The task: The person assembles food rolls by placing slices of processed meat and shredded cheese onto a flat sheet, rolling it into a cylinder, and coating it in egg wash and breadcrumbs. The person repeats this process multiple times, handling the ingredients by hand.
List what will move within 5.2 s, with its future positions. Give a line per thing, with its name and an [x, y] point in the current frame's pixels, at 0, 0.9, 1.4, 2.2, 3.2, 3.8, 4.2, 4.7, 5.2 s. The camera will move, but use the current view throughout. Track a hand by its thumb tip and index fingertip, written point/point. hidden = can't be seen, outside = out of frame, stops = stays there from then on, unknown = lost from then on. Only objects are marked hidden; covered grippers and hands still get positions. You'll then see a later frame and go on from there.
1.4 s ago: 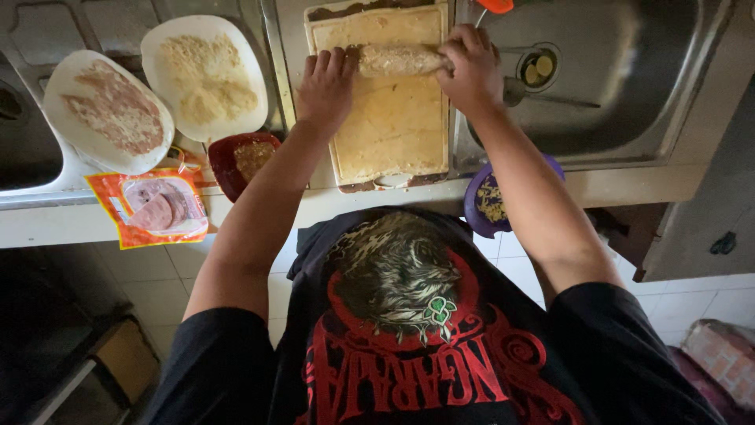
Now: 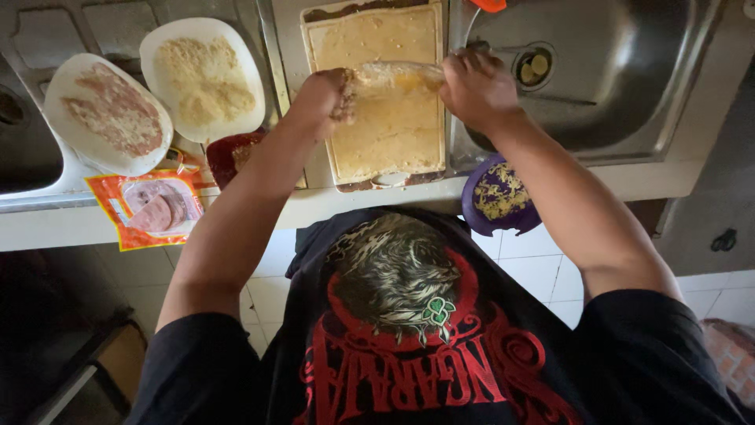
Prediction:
plastic-wrapped breaded roll: [395, 78] [417, 93] [396, 136] [378, 181] [400, 159] [390, 165] [394, 143] [407, 119] [360, 108]
left hand: [346, 75]/[351, 86] [367, 119]/[357, 125] [347, 129]/[359, 127] [351, 147]/[369, 149] [324, 132]/[340, 148] [334, 117]/[355, 117] [313, 126]/[336, 128] [349, 116]/[358, 95] [317, 100]/[337, 90]
right hand: [453, 80]/[455, 69] [479, 63]/[453, 69] [439, 158]/[457, 133] [418, 237]/[416, 190] [482, 157]/[459, 154] [452, 196]/[456, 165] [488, 133]/[453, 128] [476, 137]/[458, 131] [404, 102]/[389, 97]

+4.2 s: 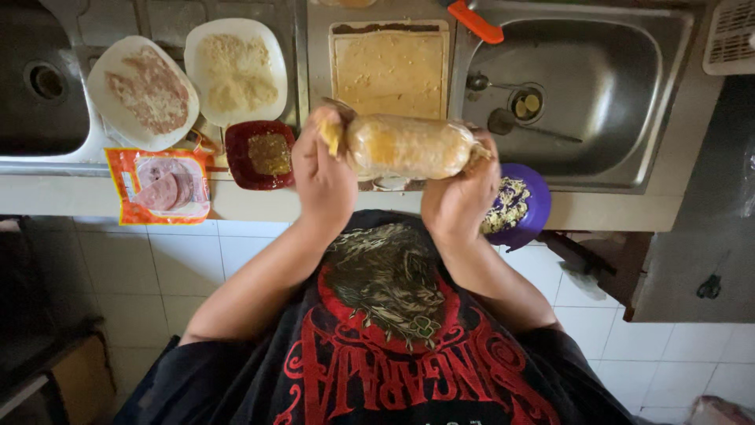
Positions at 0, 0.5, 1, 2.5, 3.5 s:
plastic-wrapped breaded roll: [408, 146] [421, 127] [373, 113] outside outside
left hand: [334, 123]/[354, 128] [367, 119]/[377, 101] [337, 102]/[356, 96] outside outside
right hand: [498, 146]/[465, 138] [485, 149]/[469, 142] [419, 113]/[405, 106] outside outside

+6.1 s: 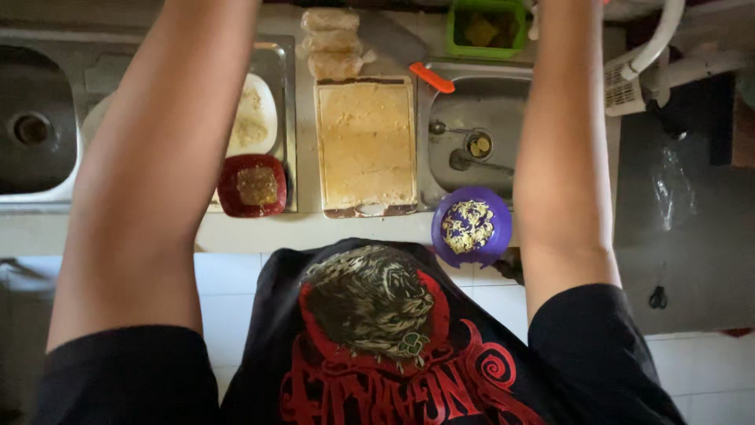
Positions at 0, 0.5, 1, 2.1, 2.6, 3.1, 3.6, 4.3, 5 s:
black breadcrumb container: hidden hidden [538, 62] [290, 107] [299, 90] [279, 90] [292, 87] [393, 109] [530, 115]
clear container lid: hidden hidden [535, 54] [367, 103] [432, 138] [433, 133] [426, 132] [402, 104] [542, 113]

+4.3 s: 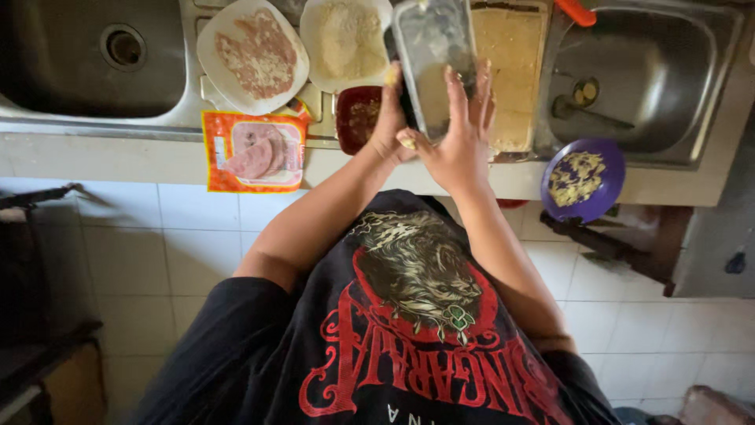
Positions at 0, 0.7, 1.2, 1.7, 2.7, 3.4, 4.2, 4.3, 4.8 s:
black breadcrumb container: [427, 68] [585, 74] [689, 8] hidden hidden hidden hidden hidden hidden
clear container lid: [438, 61] [599, 72] outside hidden hidden hidden hidden hidden hidden
left hand: [388, 64]/[440, 65] [540, 62]/[544, 45] [558, 12]/outside [292, 153]/[287, 144] [284, 83]/[285, 81] [266, 62]/[262, 44] [520, 97]/[526, 84] [526, 100]/[530, 86] [526, 91]/[524, 73]
right hand: [398, 138]/[449, 69] [590, 106]/[612, 88] outside outside [438, 124]/[435, 116] [630, 163]/[639, 158] [741, 208]/outside [747, 207]/outside outside

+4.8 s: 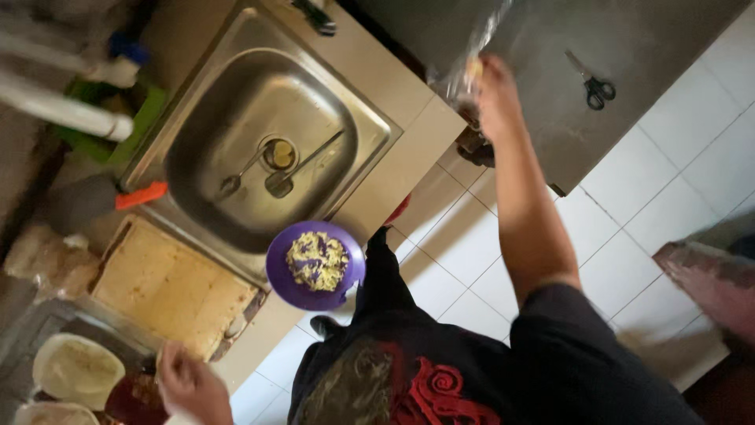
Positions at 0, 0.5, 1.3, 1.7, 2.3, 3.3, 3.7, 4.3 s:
clear plastic sheet: [472, 61] [178, 416] outside outside outside [232, 369] [239, 361] [231, 356]
left hand: [194, 352]/[179, 344] [228, 380]/[213, 356] outside outside outside [269, 412]/[258, 401] [269, 411]/[260, 398] outside
right hand: [468, 68]/[467, 64] [271, 387]/[247, 355] [205, 372]/[197, 366] outside outside [275, 346]/[270, 338] [250, 340]/[216, 333] [204, 325]/[203, 322]

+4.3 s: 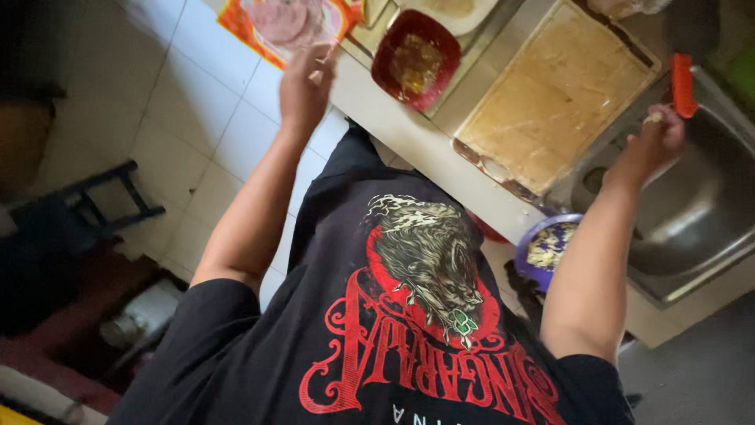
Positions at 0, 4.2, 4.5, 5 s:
flattened raw chicken fillet: hidden [527, 98] [535, 120] [516, 115]
left hand: [331, 65]/[329, 56] [512, 45]/[502, 54] [479, 117]/[493, 136] [484, 102]/[495, 76]
right hand: [655, 116]/[652, 111] [583, 103]/[584, 96] [555, 138]/[570, 115] [544, 143]/[569, 118]

